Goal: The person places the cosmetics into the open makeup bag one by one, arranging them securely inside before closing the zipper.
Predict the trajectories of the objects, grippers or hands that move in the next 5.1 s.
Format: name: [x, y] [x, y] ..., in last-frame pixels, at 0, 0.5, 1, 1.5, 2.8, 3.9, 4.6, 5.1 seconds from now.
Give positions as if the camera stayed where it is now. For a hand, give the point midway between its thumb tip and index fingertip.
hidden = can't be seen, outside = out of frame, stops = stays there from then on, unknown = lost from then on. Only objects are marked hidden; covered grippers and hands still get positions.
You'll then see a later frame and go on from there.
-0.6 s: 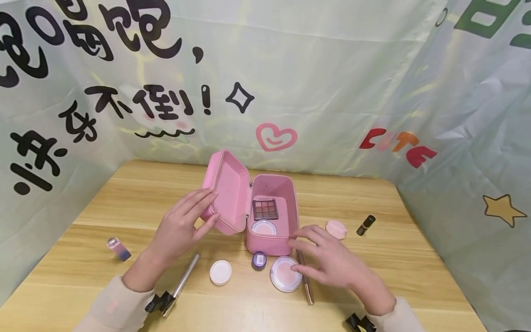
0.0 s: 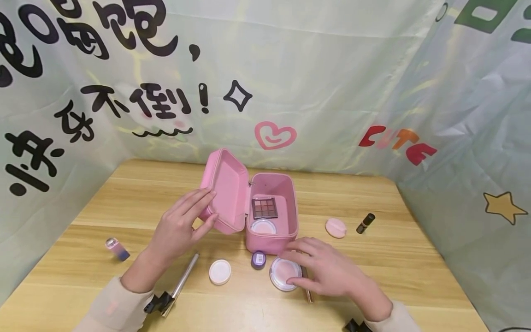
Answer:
round clear compact with pink powder: [285, 274] [285, 274] [284, 275] [282, 279] [282, 281] [284, 267] [279, 232] [276, 222]
right hand: [289, 271] [285, 281] [286, 288] [280, 290] [279, 290] [278, 276] [275, 239] [271, 227]

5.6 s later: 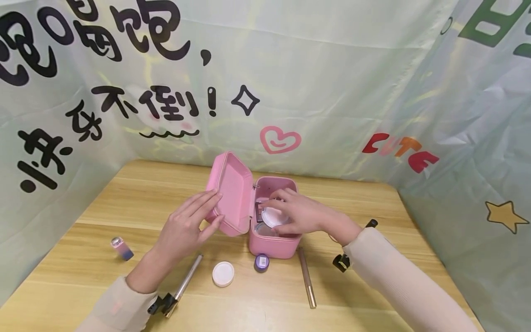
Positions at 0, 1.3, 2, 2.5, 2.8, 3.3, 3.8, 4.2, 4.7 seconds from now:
round clear compact with pink powder: [276, 215] [266, 227] [268, 231] stops
right hand: [272, 220] [266, 227] [271, 219] [280, 219] [287, 218] [300, 224] [309, 239] [310, 250] [309, 264]

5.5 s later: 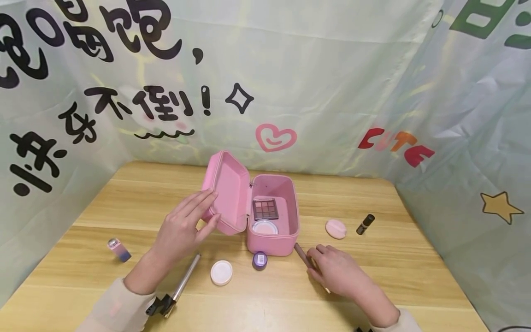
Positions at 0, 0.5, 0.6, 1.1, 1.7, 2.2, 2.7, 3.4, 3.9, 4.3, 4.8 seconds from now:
slim brown and gold makeup pencil: [312, 267] [313, 264] [313, 264] [317, 263] [323, 239] [312, 222] [287, 203] [277, 198] [272, 191] [276, 199] [280, 208]
right hand: [313, 267] [314, 266] [314, 266] [321, 264] [328, 242] [319, 224] [293, 206] [285, 201] stops

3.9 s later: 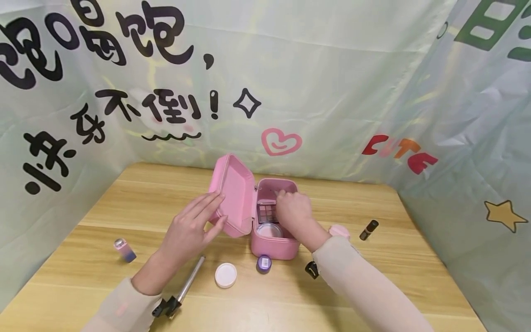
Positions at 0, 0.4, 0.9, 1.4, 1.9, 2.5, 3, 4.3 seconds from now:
slim brown and gold makeup pencil: [277, 195] [281, 201] [286, 211] [292, 222] stops
right hand: [287, 202] [288, 204] [287, 204] [299, 207] [314, 210] [329, 218] [335, 225] [335, 231]

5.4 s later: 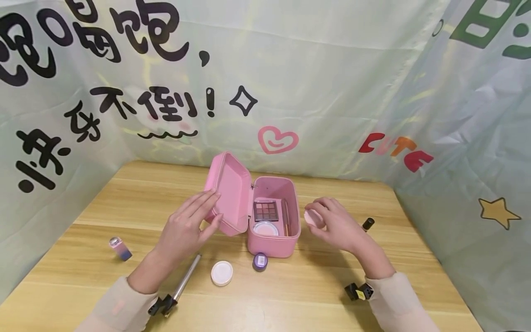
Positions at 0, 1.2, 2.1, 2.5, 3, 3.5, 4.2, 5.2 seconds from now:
pink powder puff: [314, 219] [277, 208] [264, 205] [263, 212] stops
right hand: [311, 219] [277, 210] [265, 208] [267, 207] [278, 206] [290, 206] [327, 210] [366, 223]

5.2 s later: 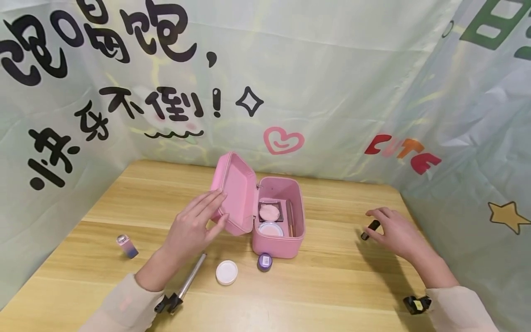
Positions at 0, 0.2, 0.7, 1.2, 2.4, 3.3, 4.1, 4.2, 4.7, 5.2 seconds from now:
black lipstick tube: [370, 230] [370, 230] [370, 230] [367, 228] [332, 209] [299, 195] [285, 191] stops
right hand: [371, 225] [372, 225] [376, 226] [374, 227] [334, 205] [301, 191] [287, 192] stops

